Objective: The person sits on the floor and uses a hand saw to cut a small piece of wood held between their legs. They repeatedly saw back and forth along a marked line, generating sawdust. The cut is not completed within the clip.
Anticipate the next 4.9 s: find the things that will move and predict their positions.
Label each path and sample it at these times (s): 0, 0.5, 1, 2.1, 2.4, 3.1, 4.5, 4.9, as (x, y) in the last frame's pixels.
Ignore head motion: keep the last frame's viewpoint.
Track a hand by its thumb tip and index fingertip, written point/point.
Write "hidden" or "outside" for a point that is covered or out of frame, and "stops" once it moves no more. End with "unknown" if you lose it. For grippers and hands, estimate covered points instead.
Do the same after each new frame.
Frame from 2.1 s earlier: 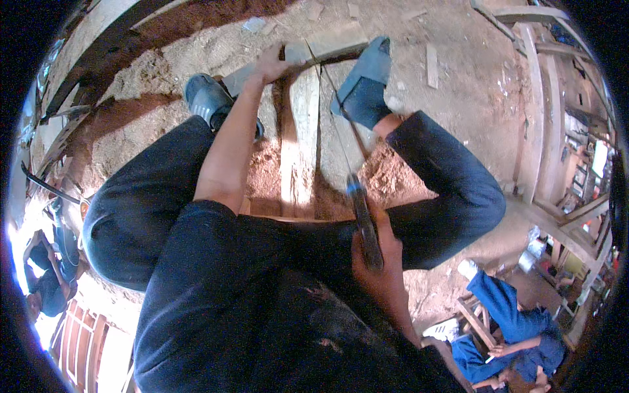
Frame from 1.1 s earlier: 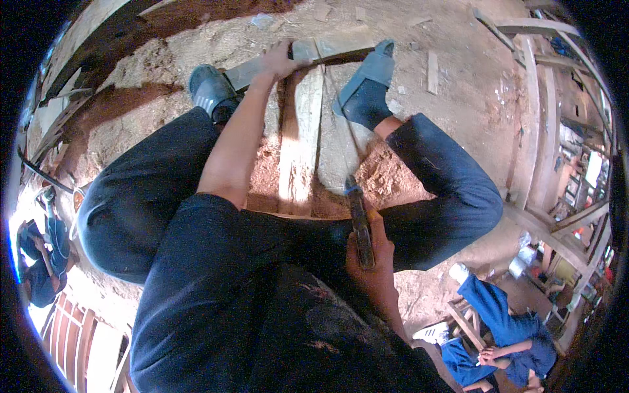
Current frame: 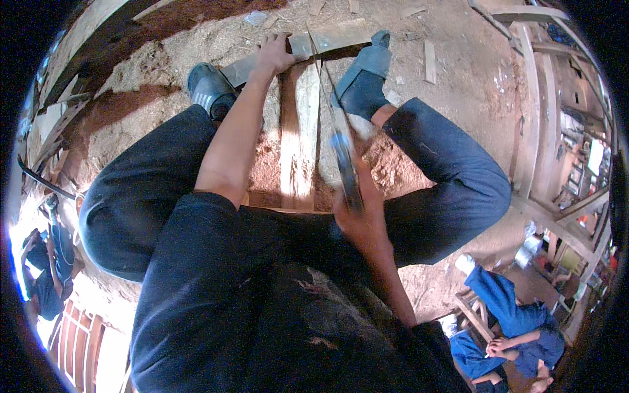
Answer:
hand saw with blue-banded handle: (338, 138) (341, 137) (349, 169) (341, 132) (335, 128) (337, 127) (332, 120) (337, 140)
left hand: (304, 58)/(286, 36) (303, 59)/(282, 35) (292, 46)/(282, 35) (292, 41)/(283, 42) (295, 45)/(286, 43) (289, 45)/(285, 44) (293, 35)/(282, 43) (292, 38)/(282, 44)
right hand: (346, 195)/(354, 160) (345, 190)/(353, 158) (352, 214)/(362, 182) (346, 191)/(356, 160) (344, 194)/(355, 162) (344, 195)/(354, 162) (339, 189)/(347, 155) (345, 198)/(353, 165)

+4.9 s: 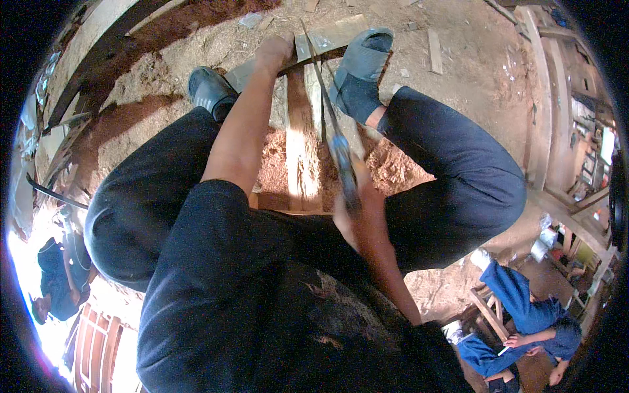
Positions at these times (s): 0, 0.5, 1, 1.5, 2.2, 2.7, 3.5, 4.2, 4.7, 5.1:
hand saw with blue-banded handle: (338, 140) (350, 165) (337, 124) (343, 173) (349, 155) (345, 147) (349, 175) (343, 141) (343, 139) (353, 175)
left hand: (290, 37)/(282, 44) (289, 37)/(281, 42) (293, 39)/(282, 43) (289, 38)/(280, 41) (308, 49)/(282, 33) (312, 62)/(286, 41) (311, 61)/(286, 38) (311, 63)/(285, 40) (307, 62)/(286, 41) (306, 64)/(281, 41)
right hand: (349, 201)/(356, 166) (353, 204)/(363, 167) (345, 186)/(351, 154) (343, 203)/(355, 167) (351, 205)/(362, 171) (348, 204)/(362, 165) (350, 210)/(360, 175) (352, 200)/(360, 162) (353, 196)/(359, 159) (355, 209)/(363, 172)

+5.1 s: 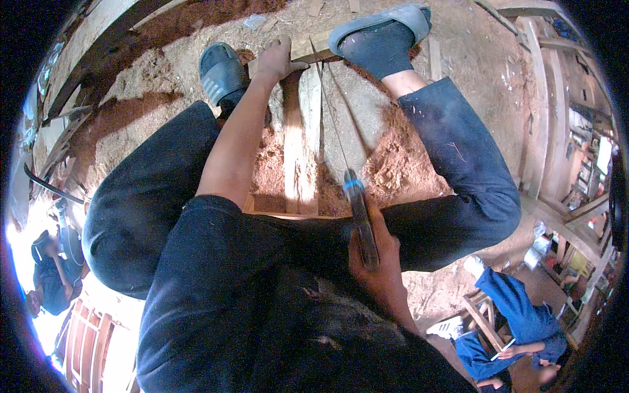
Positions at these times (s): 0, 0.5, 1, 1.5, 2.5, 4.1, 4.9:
hand saw with blue-banded handle: (351, 180) (337, 143) (360, 170) (337, 136) (349, 141) (351, 167) (348, 144)
right hand: (352, 213)/(361, 178) (347, 207)/(358, 171) (357, 202)/(365, 171) (354, 201)/(360, 167) (359, 197)/(364, 162) (354, 204)/(362, 166) (356, 203)/(361, 171)

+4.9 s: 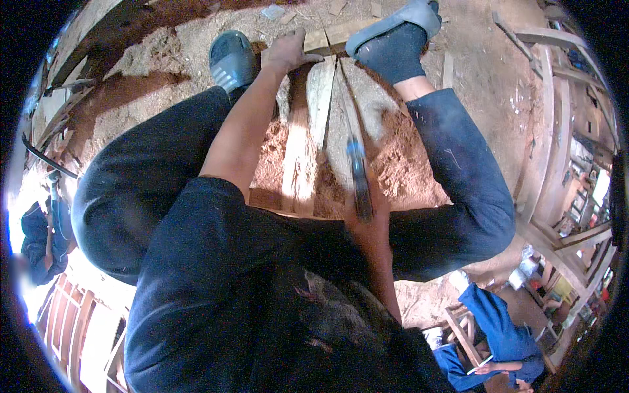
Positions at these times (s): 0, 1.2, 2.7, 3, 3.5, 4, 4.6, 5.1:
hand saw with blue-banded handle: (354, 145) (360, 164) (346, 138) (355, 155) (372, 155) (372, 158) (365, 158) (382, 188)
short wooden plank: (311, 43) (315, 41) (318, 44) (316, 46) (328, 47) (323, 44) (324, 48) (321, 49)
left hand: (322, 60)/(299, 35) (323, 59)/(303, 34) (323, 63)/(304, 37) (314, 60)/(305, 33) (316, 49)/(319, 40) (319, 50)/(323, 38) (335, 48)/(332, 38) (330, 63)/(330, 39)
right hand: (355, 206)/(364, 175) (356, 217)/(370, 181) (340, 197)/(357, 161) (350, 209)/(365, 179) (362, 202)/(378, 175) (361, 199)/(373, 178) (352, 197)/(360, 185) (375, 220)/(387, 198)

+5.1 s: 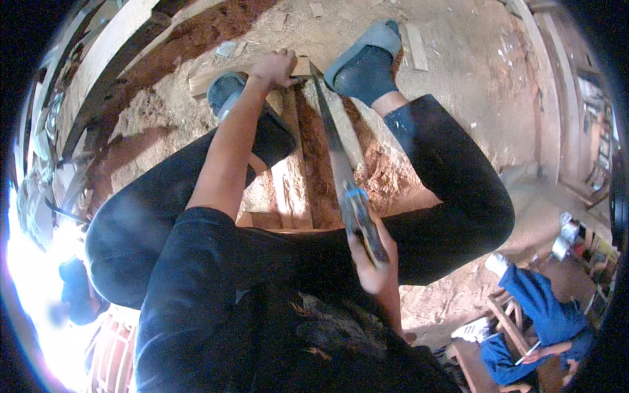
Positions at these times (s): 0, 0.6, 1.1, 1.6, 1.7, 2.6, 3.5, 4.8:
hand saw with blue-banded handle: (351, 192) (339, 179) (330, 159) (340, 187) (336, 180) (338, 191) (331, 145) (330, 144)
right hand: (349, 227)/(361, 201) (338, 218)/(347, 190) (337, 214)/(346, 185) (341, 219)/(348, 190) (338, 223)/(345, 193) (333, 223)/(342, 193) (338, 208)/(342, 182) (343, 212)/(349, 187)

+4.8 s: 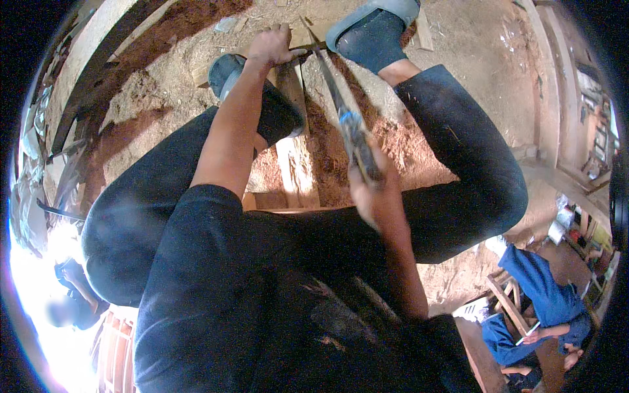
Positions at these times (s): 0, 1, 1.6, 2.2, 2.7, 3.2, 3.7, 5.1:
hand saw with blue-banded handle: (347, 116) (345, 120) (360, 155) (365, 179) (352, 125) (364, 173) (356, 120) (361, 170)
right hand: (361, 187)/(367, 161) (358, 189)/(364, 158) (367, 198)/(369, 168) (365, 214)/(370, 188) (363, 190)/(368, 163) (367, 208)/(372, 180) (365, 184)/(370, 158) (365, 205)/(368, 172)

